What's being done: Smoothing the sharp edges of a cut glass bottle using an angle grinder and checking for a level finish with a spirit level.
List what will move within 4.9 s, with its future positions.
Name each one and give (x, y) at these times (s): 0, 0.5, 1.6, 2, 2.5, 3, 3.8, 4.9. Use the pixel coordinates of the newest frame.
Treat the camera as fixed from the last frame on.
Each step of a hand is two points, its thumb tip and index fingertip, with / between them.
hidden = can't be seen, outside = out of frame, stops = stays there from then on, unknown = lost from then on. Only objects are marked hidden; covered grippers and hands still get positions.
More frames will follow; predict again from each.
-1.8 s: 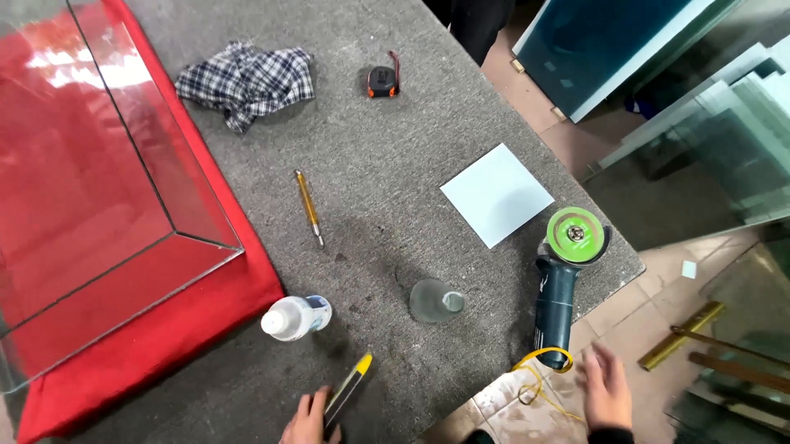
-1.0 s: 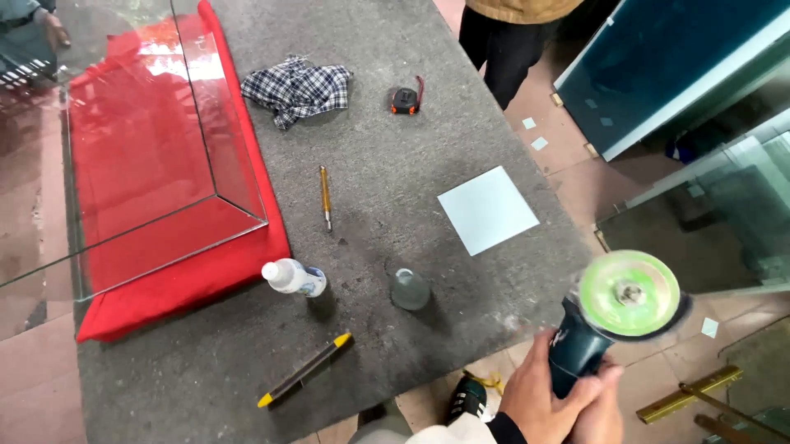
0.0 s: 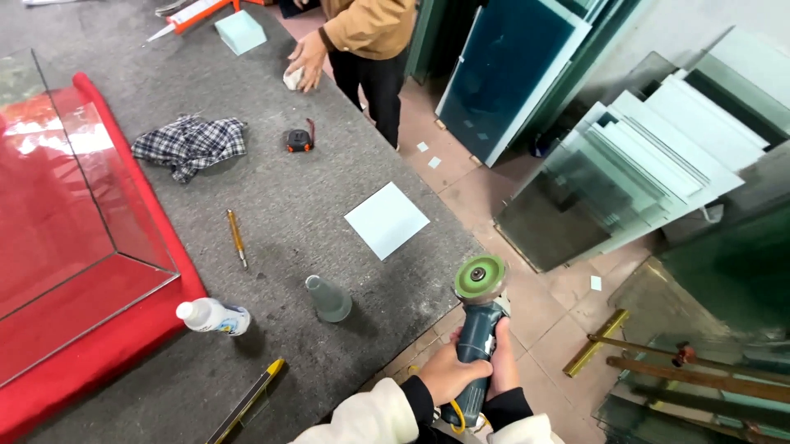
angle grinder with green disc: (476, 335) (454, 329) (454, 324) (486, 326) (446, 314) (440, 305) stops
left hand: (488, 366)/(484, 357) (456, 363)/(455, 346) (449, 360)/(445, 347) (349, 340)/(337, 339) (327, 304)/(316, 281) stops
right hand: (507, 318)/(461, 327) (474, 315)/(438, 309) (479, 311)/(433, 308) (453, 327)/(459, 311) (433, 342)/(441, 290) (425, 325)/(427, 277) stops

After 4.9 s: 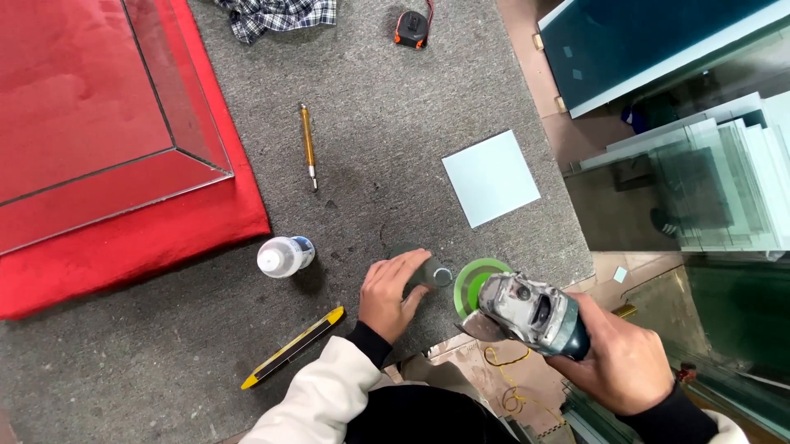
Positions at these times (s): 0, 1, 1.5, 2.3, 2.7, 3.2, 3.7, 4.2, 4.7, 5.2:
angle grinder with green disc: (541, 317) (535, 320) (610, 352) (623, 402) (616, 407) (606, 399) (595, 401) (586, 415) (584, 413) (555, 325)
frosted cut glass bottle: (433, 273) (433, 273) (423, 268) (413, 219) (406, 216) (417, 270) stops
yellow spirit level: (293, 348) (293, 348) (293, 348) (293, 348) (293, 348) (296, 344) (299, 340) (276, 334) (268, 335) (268, 335)
left hand: (425, 284)/(429, 256) (428, 284)/(429, 256) (390, 306)/(384, 277) (425, 179)/(410, 155) (410, 172)/(403, 151) (429, 282)/(426, 255) (306, 350)/(296, 327) (267, 339)/(271, 326) (360, 350)/(359, 332) (553, 405)/(524, 367)
right hand: (551, 353)/(563, 300) (547, 355)/(557, 308) (593, 346)/(590, 338) (646, 399)/(601, 372) (644, 399)/(595, 371) (633, 394)/(583, 364) (622, 399)/(573, 371) (635, 410)/(562, 381) (623, 412)/(558, 376) (546, 337)/(530, 319)

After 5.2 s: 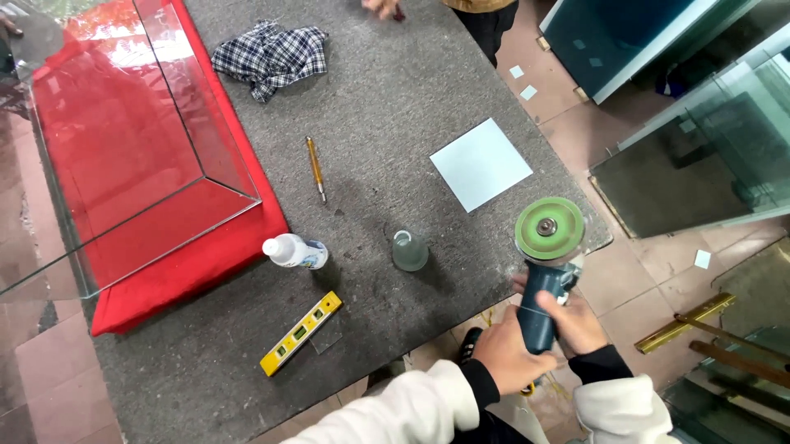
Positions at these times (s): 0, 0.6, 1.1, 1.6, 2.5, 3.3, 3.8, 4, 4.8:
angle grinder with green disc: (543, 279) (558, 228) (554, 230) (559, 232) (565, 229) stops
yellow spirit level: (301, 333) (301, 333) (301, 333) (301, 333) (301, 333) (301, 333) (301, 333) (291, 327) (376, 263)
small clear glass piece: (326, 335) (326, 335) (322, 339) (343, 308) (404, 234) stops
left hand: (547, 355)/(523, 327) (392, 337)/(389, 318) (331, 347)/(316, 321) (350, 326)/(332, 299) (409, 258)/(391, 214) (410, 256)/(400, 235) (402, 261)/(368, 222) (338, 300)/(328, 291) (342, 287)/(337, 263)
right hand: (538, 293)/(530, 283) (536, 232)/(558, 247) (537, 230)/(576, 249) (540, 236)/(577, 250) (586, 268)/(614, 270) (598, 269)/(624, 273) (607, 275)/(633, 279) (625, 282)/(651, 287) (421, 262)/(410, 205)

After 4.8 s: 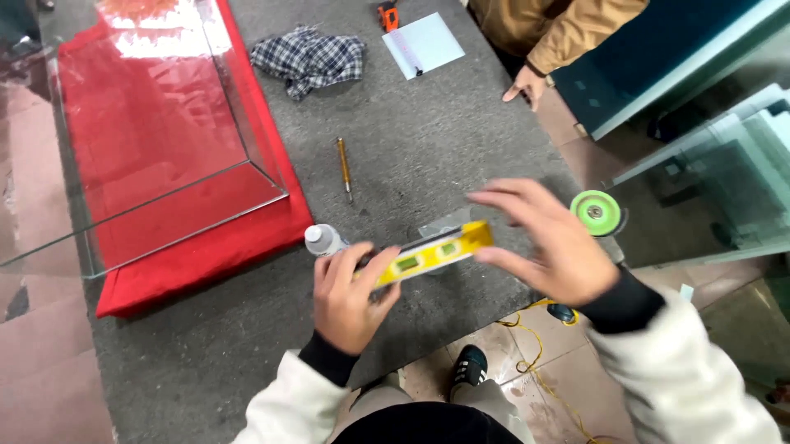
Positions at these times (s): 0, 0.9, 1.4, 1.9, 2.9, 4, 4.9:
yellow spirit level: (413, 260) (430, 231) (437, 226) (430, 213) (427, 212) (419, 206) (419, 205)
left hand: (390, 277)/(393, 252) (403, 255)/(402, 238) (415, 264)/(399, 229) (407, 265)/(384, 234) (419, 252)/(417, 227) (421, 236)/(423, 218) (421, 237)/(423, 219)
right hand: (486, 253)/(479, 199) (482, 216)/(483, 209) (491, 231)/(496, 185) (528, 254)/(557, 204) (465, 255)/(473, 209) (451, 245)/(451, 202) (450, 243)/(452, 202)

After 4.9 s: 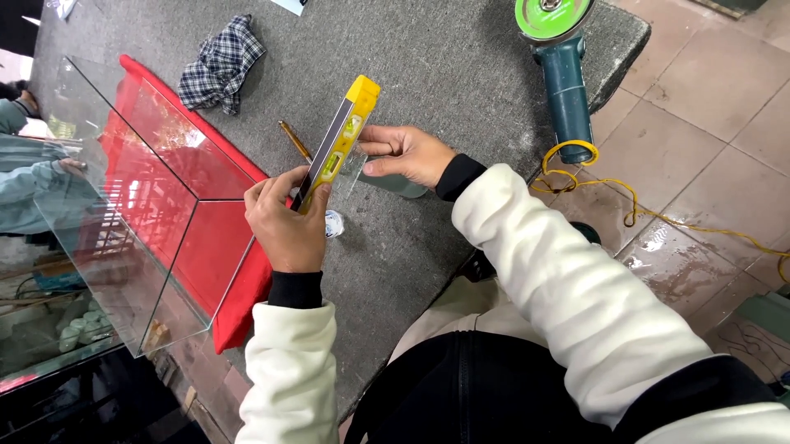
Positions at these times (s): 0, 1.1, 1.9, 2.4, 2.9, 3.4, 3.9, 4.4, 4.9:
yellow spirit level: (334, 148) (290, 146) (298, 150) (313, 149) (326, 151) stops
left hand: (324, 187)/(308, 169) (281, 185)/(263, 178) (288, 186)/(272, 179) (302, 187)/(286, 178) (312, 187)/(299, 178) (319, 189)/(304, 179) stops
right hand: (355, 174)/(343, 128) (362, 143)/(355, 122) (359, 155)/(361, 144) (359, 158)/(359, 143) (359, 148)/(363, 142) (360, 159)/(361, 144) (359, 156)/(360, 140) stops

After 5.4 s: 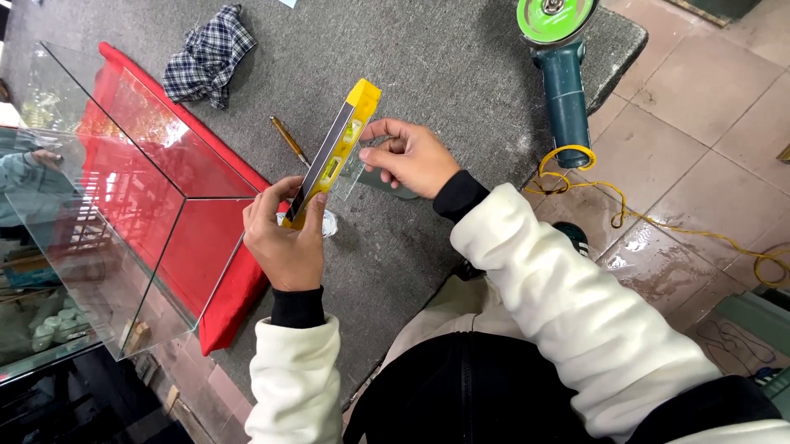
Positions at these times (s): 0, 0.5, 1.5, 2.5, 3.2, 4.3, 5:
left hand: (321, 195)/(299, 179) (319, 197)/(302, 182) (298, 214)/(270, 202) (334, 199)/(301, 168) (349, 205)/(304, 152) (364, 198)/(297, 142) (357, 198)/(305, 145)
right hand: (363, 156)/(359, 137) (360, 159)/(358, 138) (388, 147)/(381, 135) (356, 202)/(348, 184) (356, 212)/(343, 185) (369, 207)/(348, 189) (368, 210)/(345, 186)

